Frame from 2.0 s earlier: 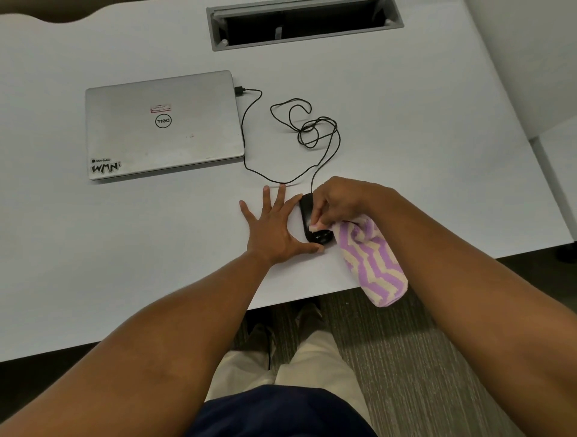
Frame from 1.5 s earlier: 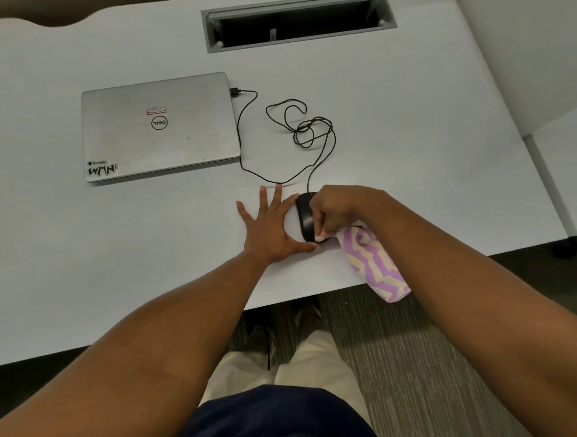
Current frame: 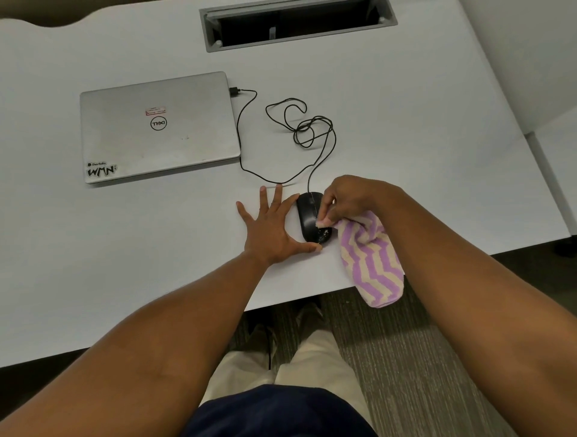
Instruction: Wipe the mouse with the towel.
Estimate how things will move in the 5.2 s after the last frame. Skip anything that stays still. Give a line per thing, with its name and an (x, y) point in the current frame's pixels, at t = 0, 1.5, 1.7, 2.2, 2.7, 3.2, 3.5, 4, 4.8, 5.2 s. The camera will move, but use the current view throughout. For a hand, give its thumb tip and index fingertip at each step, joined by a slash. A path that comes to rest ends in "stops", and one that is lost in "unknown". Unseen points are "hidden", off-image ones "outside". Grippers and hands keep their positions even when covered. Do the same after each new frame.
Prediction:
pink and cream zigzag towel: (371, 258) (367, 263) (375, 269) (368, 266) (367, 264) (367, 266) (367, 266) (367, 267) (367, 279) (362, 275)
right hand: (324, 224)/(319, 222) (328, 215)/(321, 209) (335, 230)/(326, 226) (324, 228)/(314, 225) (323, 223)/(313, 219) (322, 228)/(312, 224) (322, 228)/(313, 224) (322, 229)/(312, 226) (325, 248)/(326, 239) (322, 241)/(324, 228)

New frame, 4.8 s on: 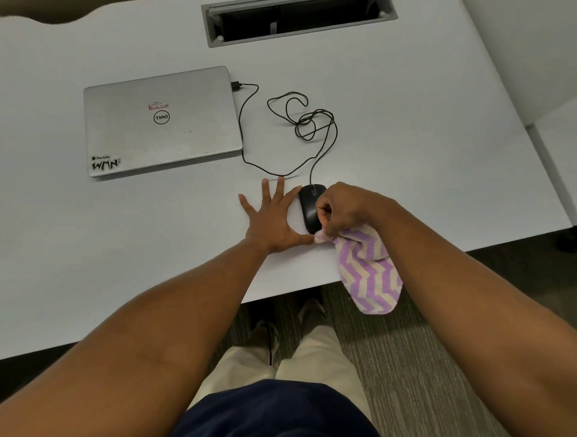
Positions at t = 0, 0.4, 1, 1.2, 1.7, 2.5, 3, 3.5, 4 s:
pink and cream zigzag towel: (369, 268) (364, 264) (359, 267) (367, 266) (374, 257) (378, 257) (382, 260) (370, 259) (358, 257)
left hand: (317, 237)/(296, 185) (319, 238)/(297, 185) (319, 237)/(297, 185) (316, 236)/(297, 186) (321, 239)/(298, 184) (331, 235)/(300, 184) stops
right hand: (327, 238)/(328, 229) (325, 231)/(326, 218) (324, 236)/(324, 221) (337, 235)/(335, 223) (341, 228)/(337, 212) (346, 221)/(343, 214) (351, 230)/(346, 224) (336, 233)/(333, 226) (320, 213)/(316, 208)

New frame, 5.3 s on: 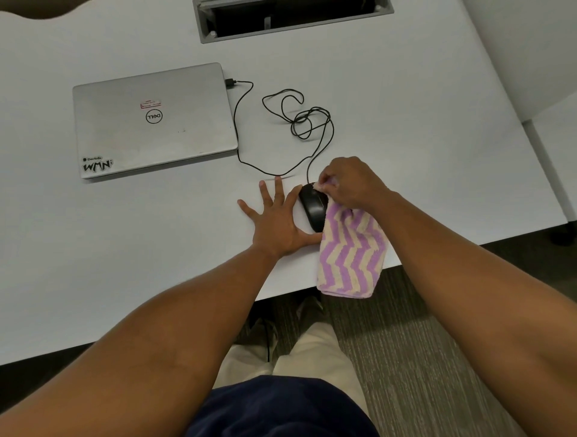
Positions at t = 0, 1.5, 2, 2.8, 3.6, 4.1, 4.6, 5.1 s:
right hand: (319, 186)/(320, 182) (310, 186)/(311, 187) (316, 181)/(314, 178) (317, 173)/(326, 172) (306, 190)/(305, 190) (310, 183)/(317, 179) (312, 198)/(313, 197) (301, 179)/(311, 176)

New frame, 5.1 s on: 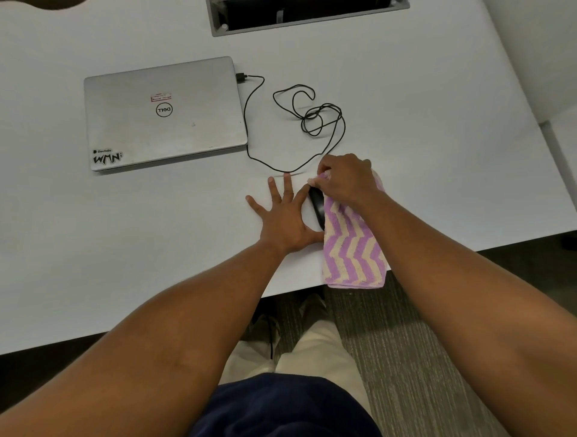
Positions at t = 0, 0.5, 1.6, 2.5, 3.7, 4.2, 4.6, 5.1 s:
pink and cream zigzag towel: (353, 240) (355, 248) (359, 246) (369, 239) (372, 238) (368, 240) (363, 234) (371, 249)
right hand: (310, 177)/(321, 174) (312, 185)/(315, 186) (332, 181)/(326, 181) (322, 199)/(324, 184) (342, 190)/(333, 191) (334, 192)/(327, 191) (332, 174)/(327, 172) (336, 198)/(331, 195)

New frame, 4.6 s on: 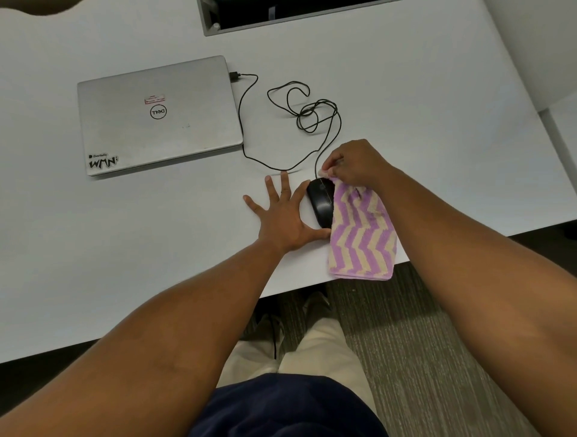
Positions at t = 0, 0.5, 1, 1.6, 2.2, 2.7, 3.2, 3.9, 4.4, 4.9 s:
pink and cream zigzag towel: (362, 230) (371, 244) (379, 261) (380, 253) (395, 251) (393, 253) (388, 253) (380, 250) (387, 248) (384, 245)
black wired mouse: (322, 203) (325, 205) (322, 203) (332, 202) stops
left hand: (335, 229)/(304, 178) (335, 232)/(304, 179) (338, 233)/(305, 179) (333, 224)/(303, 181) (334, 203)/(310, 180) (335, 202)/(308, 181) (335, 203)/(309, 182) (334, 203)/(309, 182) (334, 203)/(310, 182) (346, 214)/(307, 179)
right hand: (329, 170)/(324, 169) (334, 195)/(328, 192) (332, 228)/(334, 213) (348, 220)/(349, 203) (358, 218)/(359, 203) (356, 222)/(359, 206) (350, 223)/(354, 206) (351, 205)/(359, 190) (352, 198)/(354, 189) (352, 194)/(352, 185)

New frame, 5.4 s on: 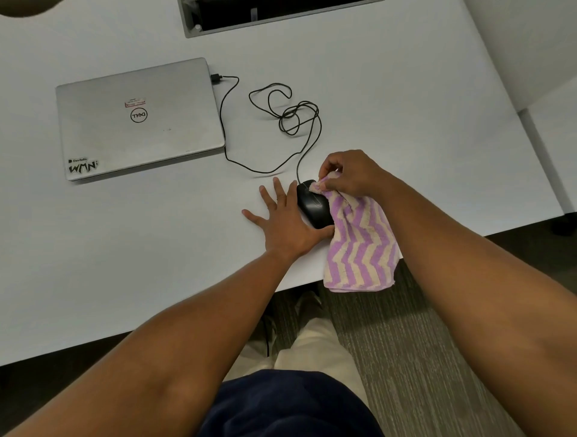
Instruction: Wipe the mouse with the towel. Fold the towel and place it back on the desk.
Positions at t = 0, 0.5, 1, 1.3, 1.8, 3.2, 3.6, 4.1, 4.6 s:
pink and cream zigzag towel: (362, 240) (360, 232) (365, 241) (364, 242) (366, 190) (396, 148) (390, 146) (380, 146) (385, 147)
left hand: (339, 226)/(292, 182) (338, 228)/(294, 182) (340, 231)/(296, 181) (338, 232)/(292, 180) (373, 167)/(352, 164) (388, 158)/(374, 122) (385, 164)/(347, 130) (389, 186)/(365, 122) (369, 152)/(349, 104)
right hand: (321, 187)/(321, 180) (321, 172)/(328, 166) (320, 191)/(323, 182) (322, 190)/(324, 181) (343, 122)/(355, 113) (415, 117)/(413, 119) (405, 119)/(419, 107) (377, 139)/(383, 116) (365, 119)/(369, 97)

